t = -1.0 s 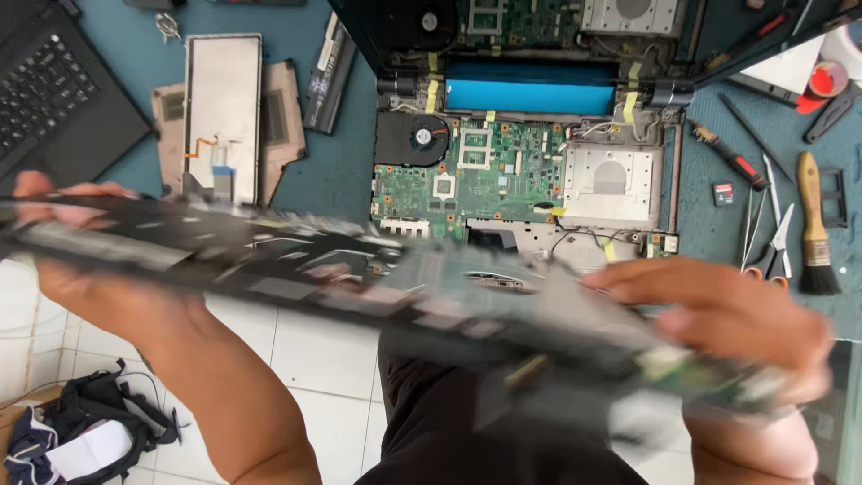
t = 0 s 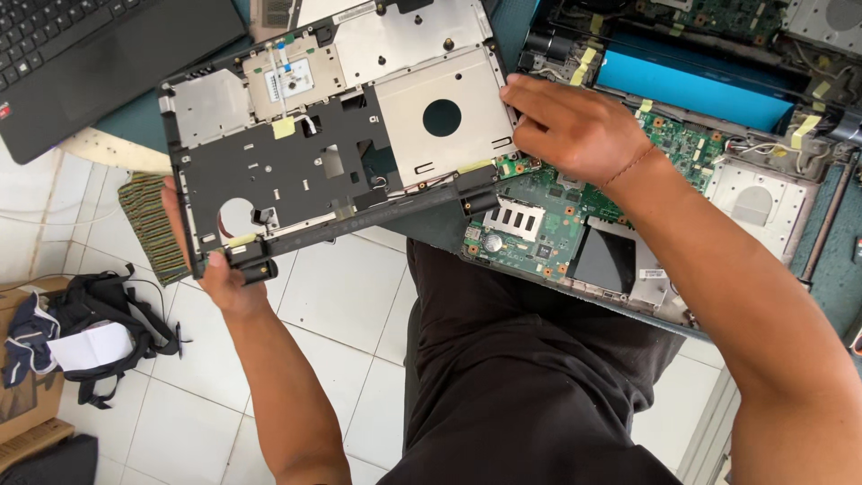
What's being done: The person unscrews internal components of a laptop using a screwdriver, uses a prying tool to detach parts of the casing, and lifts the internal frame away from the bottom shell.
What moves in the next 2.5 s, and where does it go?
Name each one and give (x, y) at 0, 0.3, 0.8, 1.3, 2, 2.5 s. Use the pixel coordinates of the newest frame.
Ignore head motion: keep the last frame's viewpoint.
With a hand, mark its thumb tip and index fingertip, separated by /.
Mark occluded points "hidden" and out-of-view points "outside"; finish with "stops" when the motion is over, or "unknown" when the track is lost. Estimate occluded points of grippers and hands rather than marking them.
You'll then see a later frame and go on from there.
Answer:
black and silver laptop palmrest frame: (339, 132) (356, 127) (360, 126) (406, 108) stops
left hand: (214, 251)/(167, 189) (256, 231)/(205, 188) (234, 228)/(208, 205) (664, 314)/(652, 286) outside outside
right hand: (521, 129)/(512, 122) (531, 115)/(513, 110) (560, 126)/(528, 120) outside outside outside/(845, 309)

